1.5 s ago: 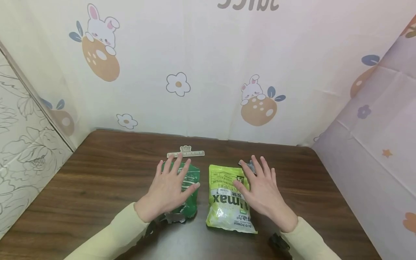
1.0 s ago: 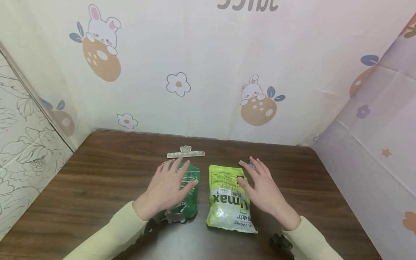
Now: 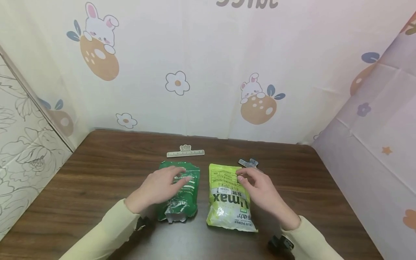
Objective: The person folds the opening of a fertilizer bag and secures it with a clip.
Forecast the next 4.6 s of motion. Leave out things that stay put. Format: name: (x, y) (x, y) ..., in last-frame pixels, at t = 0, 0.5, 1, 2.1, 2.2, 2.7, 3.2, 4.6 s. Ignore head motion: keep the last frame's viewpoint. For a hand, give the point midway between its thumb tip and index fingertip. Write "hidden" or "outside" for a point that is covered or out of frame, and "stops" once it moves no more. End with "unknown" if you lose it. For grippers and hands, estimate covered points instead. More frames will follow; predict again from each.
left hand: (193, 176) (182, 174) (170, 167) (166, 172) stops
right hand: (243, 176) (239, 179) (235, 180) (222, 176) (221, 174) (212, 174) (209, 171) (208, 169)

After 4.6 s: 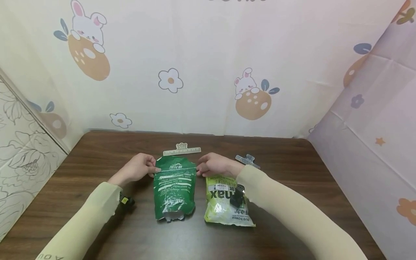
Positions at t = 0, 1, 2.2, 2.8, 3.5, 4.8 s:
left hand: (162, 171) (163, 167) (168, 169) (167, 174) (167, 175) (167, 183)
right hand: (204, 166) (204, 167) (204, 162) (205, 163) (208, 161) (215, 170)

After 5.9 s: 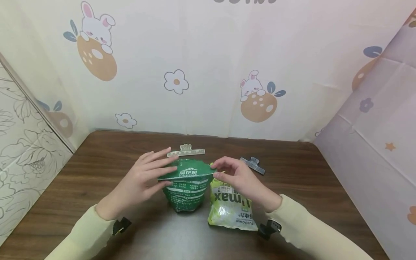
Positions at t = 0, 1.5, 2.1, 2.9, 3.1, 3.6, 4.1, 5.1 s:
right hand: (219, 173) (206, 178) (202, 181) (206, 180) (207, 180) (208, 179) (208, 180) (211, 172)

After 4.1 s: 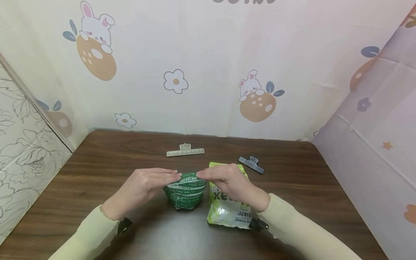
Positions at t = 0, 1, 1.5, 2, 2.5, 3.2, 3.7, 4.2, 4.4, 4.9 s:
dark green fertilizer bag: (185, 191) (183, 187) (181, 186) (180, 184) (180, 184) (180, 199) stops
left hand: (178, 181) (175, 176) (173, 172) (169, 171) (168, 170) (168, 182) (169, 184) stops
right hand: (207, 179) (210, 171) (208, 169) (209, 168) (210, 168) (209, 180) (210, 183) (210, 176) (211, 166) (206, 148)

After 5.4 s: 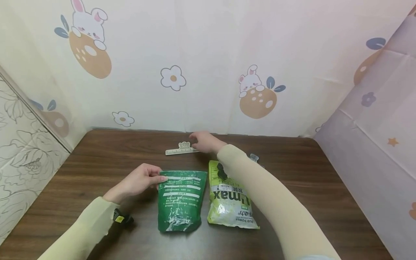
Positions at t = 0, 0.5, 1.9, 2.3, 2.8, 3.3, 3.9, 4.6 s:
cream bag clip with crown-shaped handle: (184, 149) (184, 151) (182, 158) (183, 159) (183, 156) (183, 156) (184, 154) (185, 162)
right hand: (196, 142) (194, 148) (190, 154) (190, 157) (188, 153) (188, 156) (191, 153) (193, 159)

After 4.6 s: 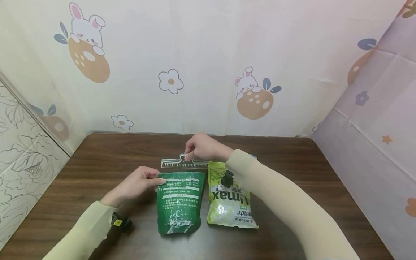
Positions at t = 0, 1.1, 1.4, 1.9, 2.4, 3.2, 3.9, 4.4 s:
cream bag clip with crown-shaped handle: (184, 163) (184, 173) (184, 174) (183, 173) stops
left hand: (169, 185) (171, 185) (171, 185) (170, 182) (170, 180) (170, 178) (169, 175) (169, 173)
right hand: (191, 161) (192, 169) stops

